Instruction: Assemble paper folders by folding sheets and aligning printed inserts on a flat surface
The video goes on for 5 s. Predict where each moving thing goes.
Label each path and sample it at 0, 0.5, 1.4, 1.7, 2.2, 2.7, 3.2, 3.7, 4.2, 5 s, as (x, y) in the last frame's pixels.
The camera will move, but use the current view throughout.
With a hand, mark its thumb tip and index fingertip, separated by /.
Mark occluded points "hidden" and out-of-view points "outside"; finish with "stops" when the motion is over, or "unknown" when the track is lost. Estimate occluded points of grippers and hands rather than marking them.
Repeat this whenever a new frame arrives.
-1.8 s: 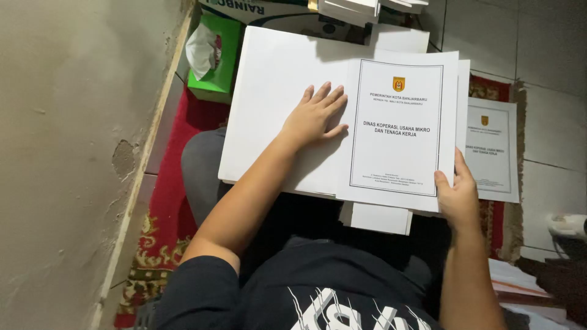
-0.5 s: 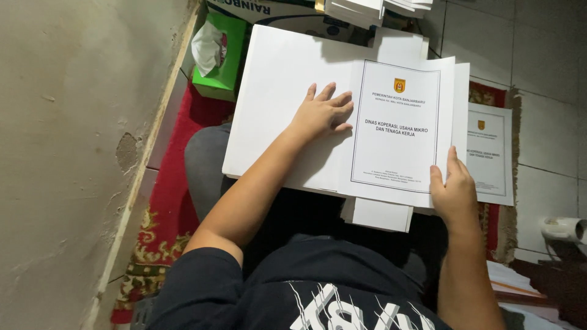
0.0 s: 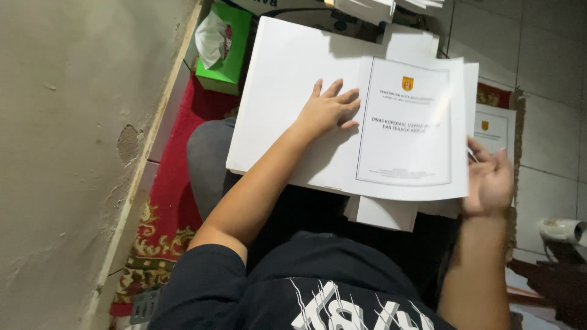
white paper folder with printed cover: (406, 128) (397, 119) (362, 120) (359, 122) (358, 125) (359, 121) stops
left hand: (356, 128)/(357, 105) (349, 120)/(357, 100) (347, 109)/(349, 87) (342, 111)/(345, 87) (336, 108)/(341, 85) (333, 109)/(339, 83) (350, 112)/(356, 88) (358, 113)/(358, 88) stops
right hand: (503, 147)/(466, 139) (382, 145)/(374, 128) (340, 157)/(349, 127) (345, 89)/(356, 63) (343, 124)/(355, 97) (346, 64)/(364, 41) (343, 153)/(357, 122) (444, 175)/(443, 158) (430, 112)/(459, 98) (427, 155)/(445, 132)

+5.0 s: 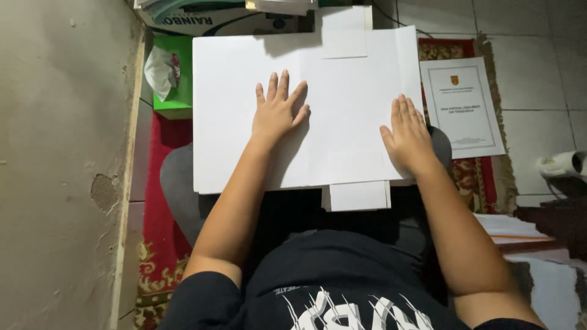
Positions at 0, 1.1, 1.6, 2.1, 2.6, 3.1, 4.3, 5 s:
left hand: (307, 108)/(304, 83) (303, 107)/(301, 85) (300, 106)/(299, 88) (330, 142)/(332, 133) (354, 164)/(334, 154) (354, 188)/(352, 166) (339, 198)/(340, 133) (333, 85)/(319, 59)
right hand: (382, 127)/(396, 99) (382, 151)/(378, 150) (367, 179)/(373, 160) (378, 150)/(379, 149) (383, 145)/(378, 144) (372, 162)/(369, 145) (350, 203)/(342, 140) (356, 132)/(364, 101)

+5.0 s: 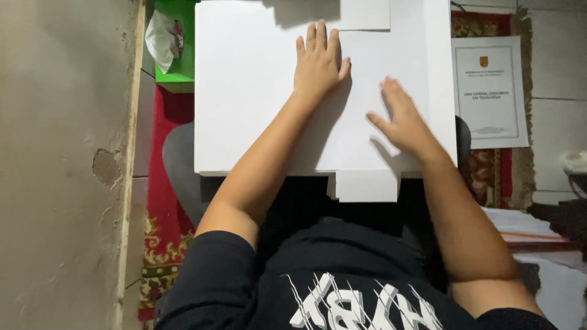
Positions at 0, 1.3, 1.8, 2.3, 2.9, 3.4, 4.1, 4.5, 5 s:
white paper folder with printed cover: (324, 82) (326, 86) (328, 86) (328, 86) (328, 87) (332, 88) (325, 93) (315, 88) (316, 93)
left hand: (348, 61)/(334, 30) (338, 51)/(336, 19) (339, 45)/(327, 17) (346, 29)/(328, 15) (325, 15)/(321, 14) (330, 22)/(322, 2) (338, 24)/(331, 19) (338, 23)/outside (340, 22)/(332, 5)
right hand: (369, 116)/(380, 82) outside/(404, 3) (390, 15)/(386, 24) (389, 42)/(390, 20) (339, 17)/outside outside (412, 26)/outside (406, 94)/(418, 66) (401, 5)/outside

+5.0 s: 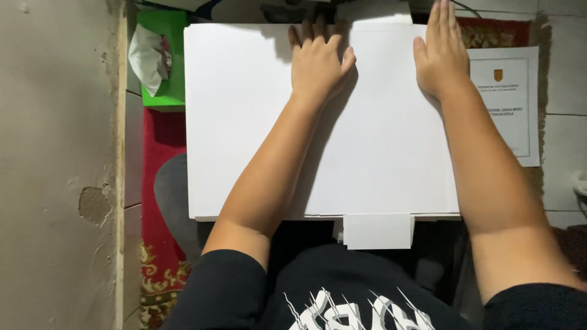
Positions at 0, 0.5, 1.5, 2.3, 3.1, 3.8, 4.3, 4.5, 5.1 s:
white paper folder with printed cover: (321, 119) (327, 112) (310, 112) stops
white paper folder with printed cover: (502, 107) (502, 107) (502, 107) (506, 101) (525, 144) (410, 119) (386, 130) (385, 131) (381, 133)
left hand: (350, 50)/(341, 29) (357, 87)/(355, 53) (435, 119)/(449, 91) (427, 120)/(448, 90) (534, 173)/(532, 127) (347, 151)/(356, 151) (320, 149)/(316, 118) (323, 159)/(320, 114) (321, 159)/(319, 113)
right hand: (421, 36)/(439, 2) (413, 161)/(434, 129) (487, 143)/(491, 131) (474, 138)/(482, 125) (509, 202)/(504, 219) (464, 171)/(480, 148) (447, 170)/(458, 142) (445, 171)/(457, 143) (429, 176)/(462, 143)

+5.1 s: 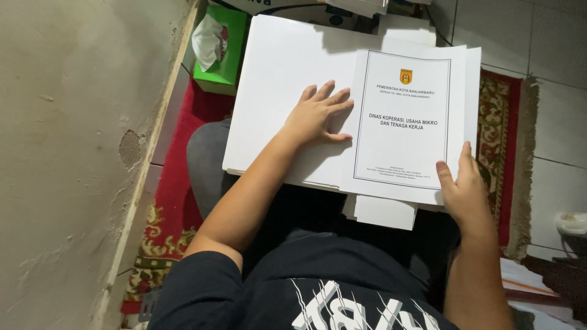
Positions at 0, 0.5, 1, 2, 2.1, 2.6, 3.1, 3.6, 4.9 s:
white paper folder with printed cover: (404, 123) (406, 116) (376, 119) (361, 117) (363, 117) (356, 116) (354, 115) (357, 115) (360, 115)
left hand: (348, 141)/(352, 103) (348, 140)/(352, 103) (329, 105)/(337, 83) (370, 102)/(371, 79) (372, 103)/(372, 81) (373, 105)/(372, 81) (374, 111)/(376, 82) stops
right hand: (441, 163)/(469, 142) (503, 132)/(461, 126) (353, 152)/(358, 134) (369, 155)/(373, 129) (394, 156)/(391, 131) (453, 178)/(449, 153) (434, 98)/(454, 72) (442, 112)/(457, 85) (426, 163)/(423, 163)

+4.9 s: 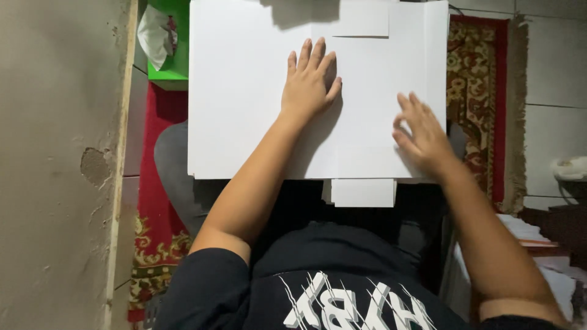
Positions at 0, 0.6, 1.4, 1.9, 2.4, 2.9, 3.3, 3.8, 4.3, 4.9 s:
right hand: (393, 132)/(392, 131) (378, 181)/(394, 126) (343, 199)/(346, 160) (354, 191)/(342, 138) (322, 194)/(326, 138) (355, 138)/(371, 103) (352, 76)/(374, 44) (342, 68)/(360, 38) (344, 62)/(367, 19) outside/(361, 4)

